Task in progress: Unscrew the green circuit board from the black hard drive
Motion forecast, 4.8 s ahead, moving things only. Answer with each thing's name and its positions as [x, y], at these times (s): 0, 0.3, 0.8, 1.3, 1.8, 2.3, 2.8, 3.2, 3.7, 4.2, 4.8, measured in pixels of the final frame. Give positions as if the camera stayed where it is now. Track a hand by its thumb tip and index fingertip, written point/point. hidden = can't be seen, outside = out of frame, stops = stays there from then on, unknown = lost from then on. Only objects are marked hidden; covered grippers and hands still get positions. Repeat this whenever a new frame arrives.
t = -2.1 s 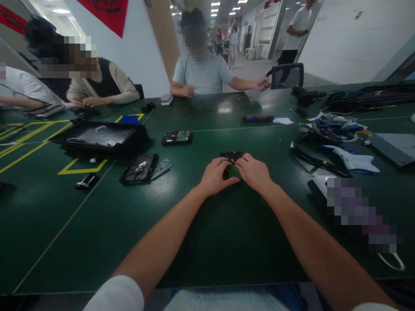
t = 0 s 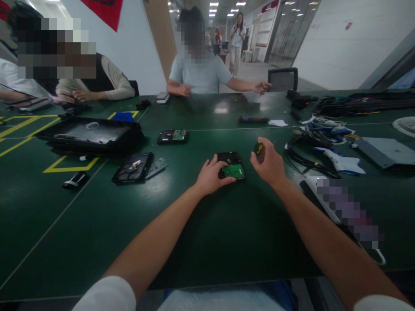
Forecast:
yellow and black screwdriver: [259, 149] [262, 151] [252, 151] [252, 152] [250, 153] stops
right hand: [254, 154]/[259, 138] [256, 156]/[263, 138] [246, 156]/[258, 137] [245, 158]/[256, 139] [244, 159]/[255, 141] [242, 160]/[251, 140] stops

